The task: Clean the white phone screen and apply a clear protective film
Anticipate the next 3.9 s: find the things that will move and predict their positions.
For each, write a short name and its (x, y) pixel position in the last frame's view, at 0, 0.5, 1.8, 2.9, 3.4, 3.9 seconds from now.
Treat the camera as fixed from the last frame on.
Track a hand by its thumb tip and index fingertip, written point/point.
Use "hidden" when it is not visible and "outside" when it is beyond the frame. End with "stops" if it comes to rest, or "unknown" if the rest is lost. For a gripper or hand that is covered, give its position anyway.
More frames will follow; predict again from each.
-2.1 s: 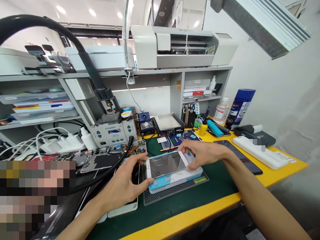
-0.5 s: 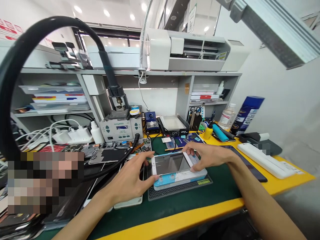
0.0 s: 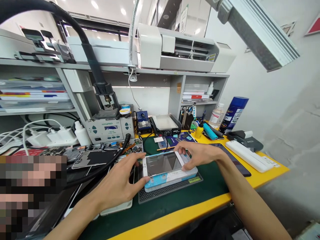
left hand: (146, 176)/(146, 155) (147, 175)/(146, 156) (148, 175)/(147, 155) (148, 177)/(149, 158) (147, 178)/(149, 163) (147, 178)/(149, 164)

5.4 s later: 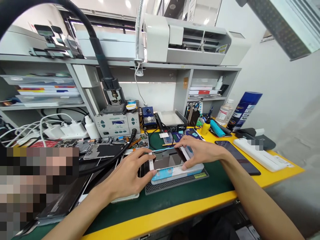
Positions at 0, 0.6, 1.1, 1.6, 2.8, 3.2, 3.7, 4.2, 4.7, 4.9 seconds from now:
left hand: (155, 171)/(157, 158) (155, 171)/(156, 157) (153, 171)/(156, 158) (153, 171)/(156, 157) (155, 169)/(154, 149) stops
right hand: (186, 170)/(175, 148) (181, 171)/(172, 149) (180, 171)/(172, 149) (180, 170)/(172, 149) (180, 169)/(172, 149) (181, 170)/(173, 149) (182, 152)/(175, 143) stops

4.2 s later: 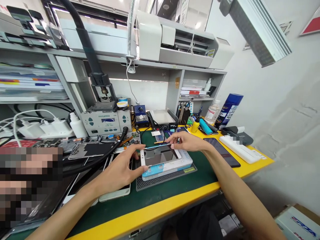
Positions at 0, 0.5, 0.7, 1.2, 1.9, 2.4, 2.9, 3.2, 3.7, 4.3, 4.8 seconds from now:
white smartphone: (160, 155) (160, 155) (160, 154) (160, 153) (161, 152) (161, 150) (161, 149) (162, 149) (163, 149) stops
left hand: (147, 165)/(145, 147) (147, 165)/(146, 146) (145, 168)/(146, 145) (144, 167)/(148, 146) (143, 166)/(147, 145) (144, 163)/(146, 141) (144, 154)/(144, 150) (144, 154)/(145, 153) (144, 154)/(146, 151) (147, 152)/(145, 155) (153, 150)/(149, 157)
right hand: (172, 148)/(167, 144) (172, 146)/(168, 144) (174, 147)/(168, 146) (174, 153)/(169, 148) (173, 153)/(172, 150) (173, 151)/(171, 148) (172, 148)/(170, 146) (172, 149)/(172, 148) stops

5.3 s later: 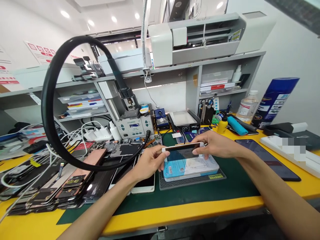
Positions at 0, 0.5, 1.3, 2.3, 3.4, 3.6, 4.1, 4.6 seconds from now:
left hand: (170, 153)/(168, 159) (170, 153)/(170, 157) (172, 154)/(167, 161) (167, 153)/(171, 153) (169, 154)/(169, 155) stops
right hand: (193, 152)/(192, 151) (194, 155)/(193, 150) (197, 154)/(205, 156) (190, 151)/(193, 156) (187, 152)/(199, 167) (187, 152)/(198, 167) (187, 154)/(199, 166) (188, 148)/(196, 162)

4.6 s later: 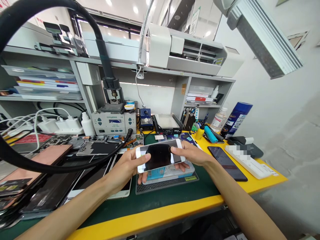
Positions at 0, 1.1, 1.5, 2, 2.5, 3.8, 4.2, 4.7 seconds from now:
left hand: (151, 155)/(150, 157) (151, 153)/(148, 156) (146, 147)/(146, 157) (153, 156)/(149, 154) (152, 155)/(151, 156) (150, 152)/(148, 150) (149, 150)/(149, 150) (153, 154)/(151, 154)
right hand: (171, 150)/(176, 165) (172, 150)/(173, 155) (172, 161)/(170, 157) (172, 141)/(174, 158) (171, 143)/(173, 156) (169, 140)/(172, 150) (171, 143)/(171, 149) (170, 139)/(170, 149)

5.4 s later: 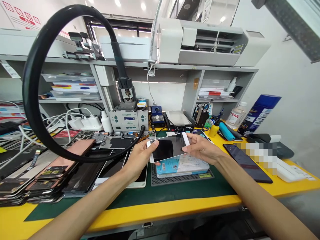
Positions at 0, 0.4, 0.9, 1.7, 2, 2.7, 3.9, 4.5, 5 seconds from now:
left hand: (160, 141)/(160, 146) (162, 142)/(162, 145) (159, 139)/(160, 147) (163, 144)/(161, 146) (167, 151)/(165, 147) (162, 143)/(162, 148) (165, 146)/(162, 148) (168, 154)/(163, 149) (157, 140)/(157, 149)
right hand: (184, 150)/(177, 137) (182, 142)/(178, 139) (183, 141)/(179, 141) (182, 146)/(178, 140) (183, 134)/(182, 140) (181, 140)/(179, 142) (182, 136)/(183, 142) (181, 135)/(181, 143) (181, 143)/(183, 145)

